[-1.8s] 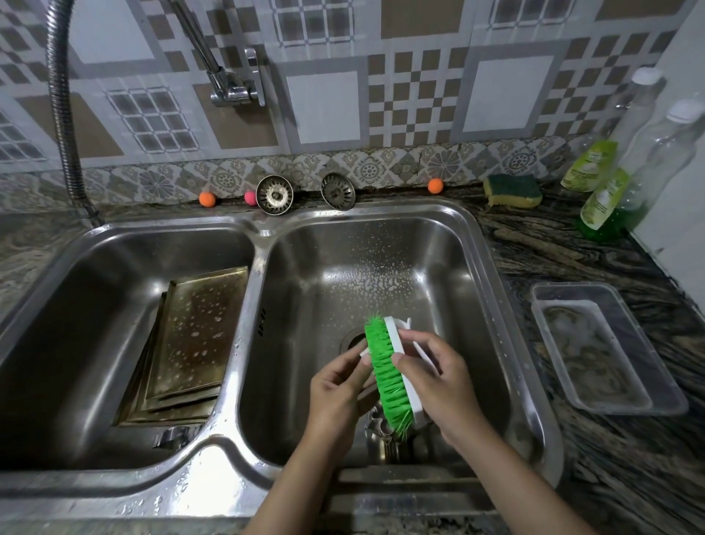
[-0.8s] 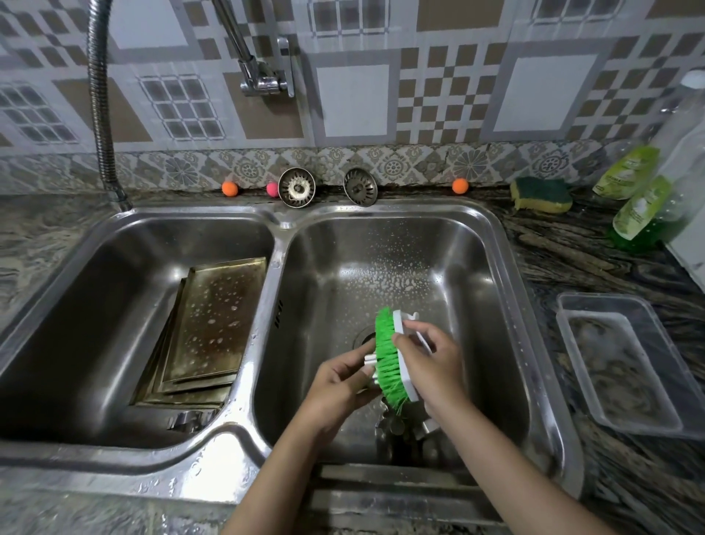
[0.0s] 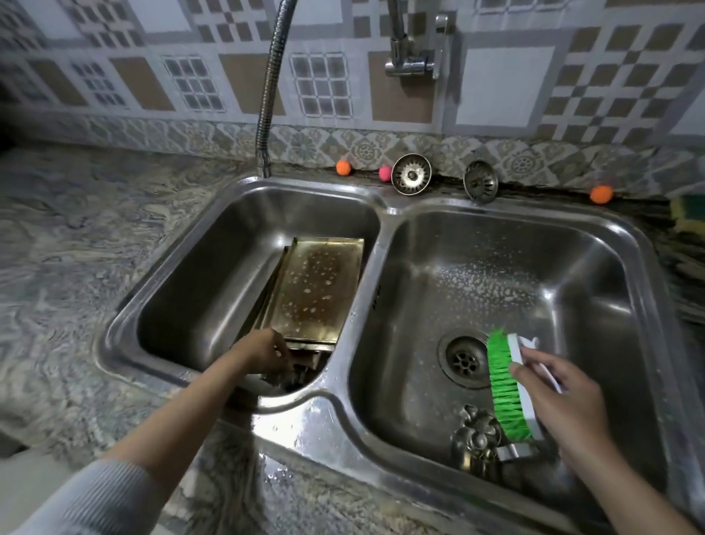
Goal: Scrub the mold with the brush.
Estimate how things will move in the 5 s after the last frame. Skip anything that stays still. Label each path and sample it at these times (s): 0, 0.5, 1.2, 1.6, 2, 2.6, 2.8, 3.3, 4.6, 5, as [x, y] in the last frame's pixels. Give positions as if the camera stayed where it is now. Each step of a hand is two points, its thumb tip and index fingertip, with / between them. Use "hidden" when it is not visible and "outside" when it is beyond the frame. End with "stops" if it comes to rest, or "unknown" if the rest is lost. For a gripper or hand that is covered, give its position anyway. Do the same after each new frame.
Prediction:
green and white scrub brush: [513, 385] [550, 387] [602, 412] [595, 407] [647, 404] outside outside outside [566, 346] [542, 357]
small metal mold: [478, 428] [478, 428] [486, 404] [491, 389] [495, 375] [552, 366] [541, 363] [541, 365] [505, 371] [506, 366]
left hand: [285, 367]/[289, 362] [359, 312]/[357, 302] [485, 441]/[488, 409] [459, 426]/[478, 386] [503, 402]/[503, 355] [567, 362]/[544, 334] [531, 346]/[537, 333] [545, 367]/[537, 331] [516, 374]/[504, 344] [522, 401]/[512, 328]
right hand: [507, 367]/[515, 354] [548, 367]/[555, 355] [605, 392]/[618, 375] [595, 387]/[611, 373] [647, 384]/[665, 365] outside outside outside [574, 326]/[584, 317] [536, 342]/[540, 325]

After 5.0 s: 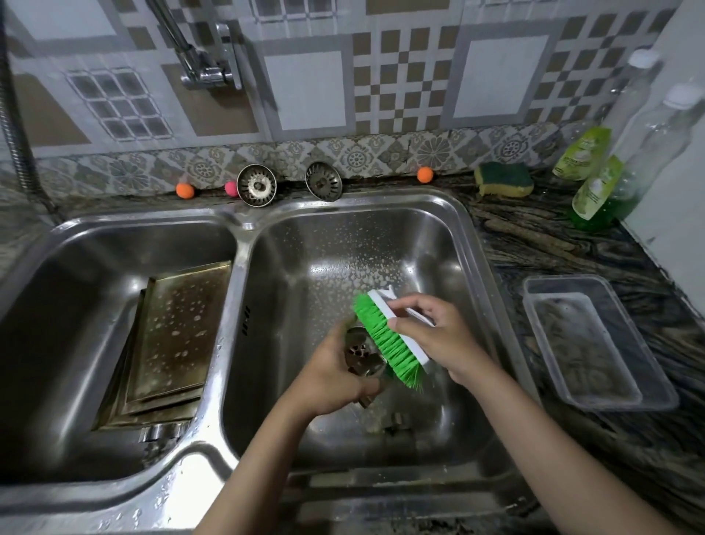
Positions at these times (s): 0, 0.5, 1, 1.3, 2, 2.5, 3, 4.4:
green and white scrub brush: [392, 335] [386, 353] [404, 323] [403, 347] [400, 352] [382, 351] [374, 346] [371, 354]
small metal mold: [365, 354] [364, 344] [363, 361] [367, 356] [370, 344] [354, 333] [346, 325] [347, 345]
left hand: [385, 381]/[367, 315] [363, 336]/[370, 316] [373, 364]/[369, 332] [386, 384]/[355, 306] [381, 369]/[366, 321] [362, 344]/[359, 326] [353, 324]/[356, 314] [351, 338]/[361, 320]
right hand: [386, 324]/[384, 307] [387, 340]/[393, 323] [403, 305]/[409, 297] [375, 338]/[404, 320] [393, 350]/[406, 326] [382, 346]/[389, 325] [372, 335]/[378, 317] [367, 351]/[375, 332]

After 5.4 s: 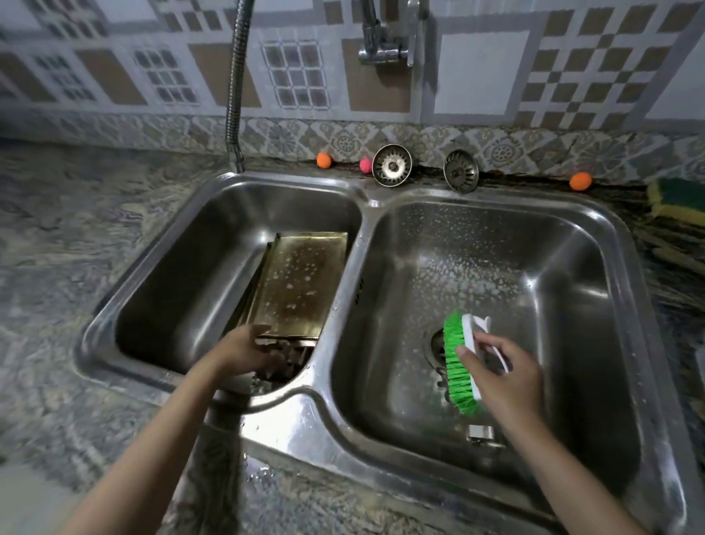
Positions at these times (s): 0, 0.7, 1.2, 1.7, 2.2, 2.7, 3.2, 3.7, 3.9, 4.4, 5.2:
green and white scrub brush: [465, 360] [542, 356] [570, 369] outside outside [620, 360] [526, 349] [539, 345] [524, 357] [504, 376] [507, 362]
small metal mold: [443, 386] [443, 386] [465, 367] [494, 343] [507, 331] [529, 338] [481, 360] [489, 356] [474, 355] [469, 347] [470, 348]
left hand: [282, 359]/[274, 330] [447, 353]/[438, 328] [456, 392]/[461, 359] [509, 355]/[517, 338] [520, 332]/[525, 329] [543, 341]/[538, 320] [490, 355]/[496, 341] [496, 370]/[502, 340] [490, 371]/[481, 318] [476, 329]/[477, 314] [478, 341]/[488, 325]
right hand: [458, 351]/[469, 339] [538, 342]/[552, 333] [567, 356]/[587, 347] outside outside [618, 338]/[635, 326] [521, 324]/[533, 320] [536, 326]/[548, 320] [516, 344]/[524, 331] [508, 354]/[517, 346] [507, 345]/[521, 336]

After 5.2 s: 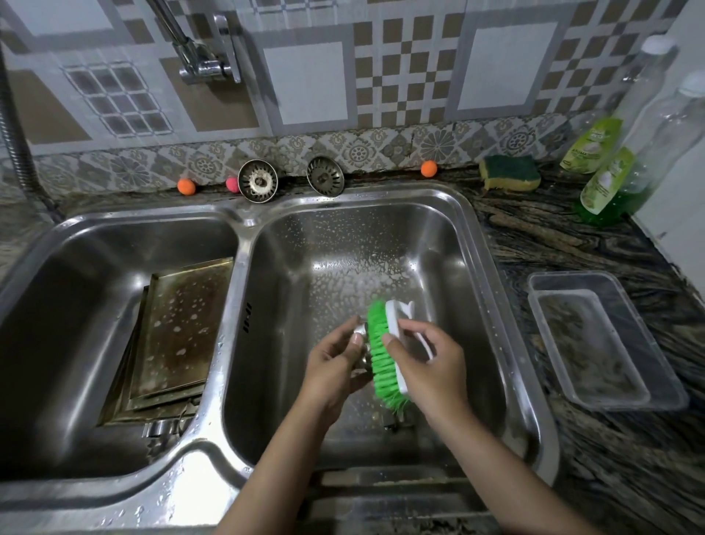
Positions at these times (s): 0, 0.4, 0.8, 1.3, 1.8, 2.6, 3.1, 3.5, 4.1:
green and white scrub brush: [389, 351] [407, 319] [408, 342] [399, 360] [444, 342] [605, 315] [588, 335] [615, 309] [422, 329]
small metal mold: [361, 345] [346, 364] [131, 381] [159, 410] hidden hidden hidden hidden hidden
small metal mold: [398, 420] [398, 420] [398, 420] [398, 420] [398, 420] [415, 371] [416, 348] [414, 326] [397, 331]
left hand: [364, 337]/[370, 319] [346, 354]/[350, 334] [152, 384]/[141, 366] [179, 392]/[160, 407] [368, 381]/[357, 363] [416, 394]/[419, 355] [426, 364]/[415, 340] [418, 331]/[417, 312] [405, 342]/[409, 315]
right hand: [386, 334]/[396, 323] [404, 306]/[414, 296] [403, 334]/[410, 320] [394, 355]/[400, 340] [441, 332]/[450, 320] [603, 299]/[620, 282] [570, 338]/[582, 319] [593, 317]/[609, 294] [420, 311]/[430, 302]

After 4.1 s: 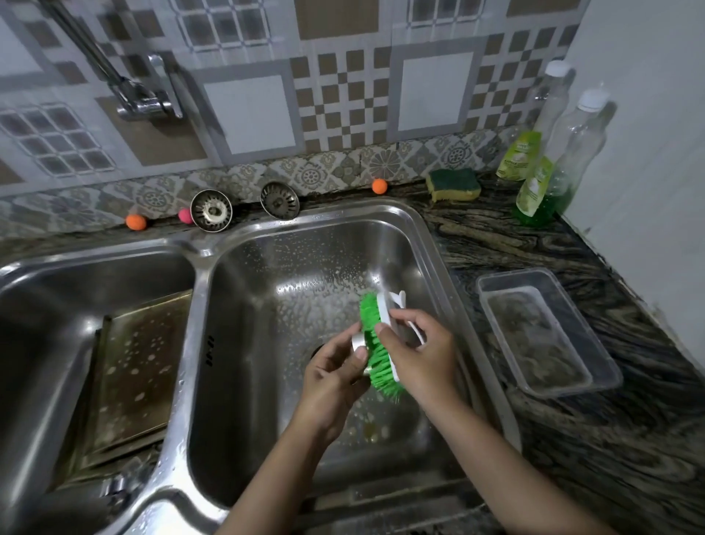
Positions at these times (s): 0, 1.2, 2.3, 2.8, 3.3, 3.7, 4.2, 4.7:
green and white scrub brush: [382, 341] [376, 354] [370, 343] [369, 346] [353, 353] [330, 339] [276, 390] [289, 400]
small metal mold: [360, 346] [342, 364] [349, 380] [350, 395] [339, 386] [287, 395] [98, 475] [124, 462]
left hand: [368, 356]/[370, 329] [358, 380]/[336, 330] [349, 368]/[355, 351] [343, 383]/[353, 367] [337, 377]/[345, 360] [281, 386]/[287, 370] [115, 450]/[106, 449] [137, 449]/[125, 441]
right hand: [379, 324]/[387, 314] [374, 344]/[376, 328] [369, 325]/[376, 319] [369, 328]/[375, 320] [354, 347]/[363, 333] [326, 340]/[335, 320] [294, 379]/[299, 358] [303, 389]/[309, 367]

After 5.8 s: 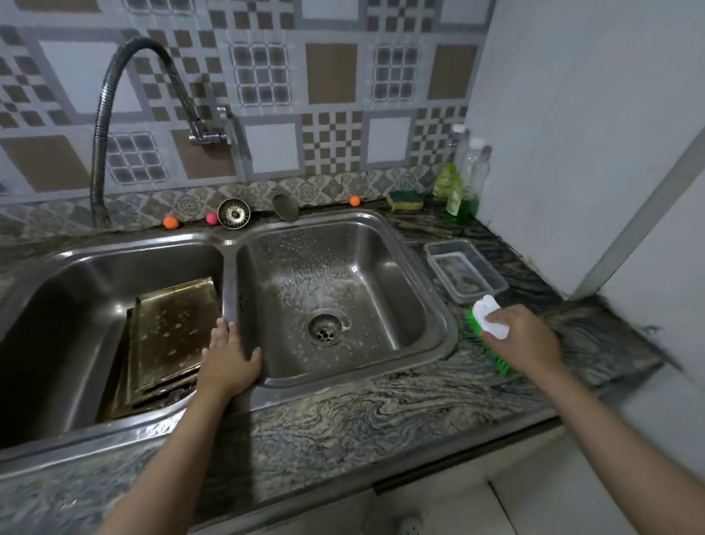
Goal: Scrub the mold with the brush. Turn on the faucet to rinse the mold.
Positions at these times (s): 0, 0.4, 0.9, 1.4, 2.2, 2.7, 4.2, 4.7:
green and white scrub brush: [488, 329] [477, 319] [469, 307] hidden hidden hidden hidden hidden
flexible metal faucet spout: [108, 94] [108, 94] [108, 94] [101, 89] [108, 96] [117, 114] stops
chrome faucet lever: [226, 124] [226, 124] [226, 124] [218, 124] [224, 134] [209, 135] stops
left hand: [257, 347]/[231, 320] [258, 344]/[242, 325] [160, 235]/[150, 211] [99, 160]/[102, 123] [101, 157]/[100, 123] [149, 309]/[149, 297] [116, 281]/[126, 277] [124, 273]/[127, 275]
right hand: [484, 335]/[487, 319] [465, 329]/[470, 307] [251, 213]/[248, 197] [211, 120]/[206, 100] [231, 151]/[225, 141] [160, 351]/[164, 339] [124, 274]/[135, 278] [134, 270]/[142, 267]

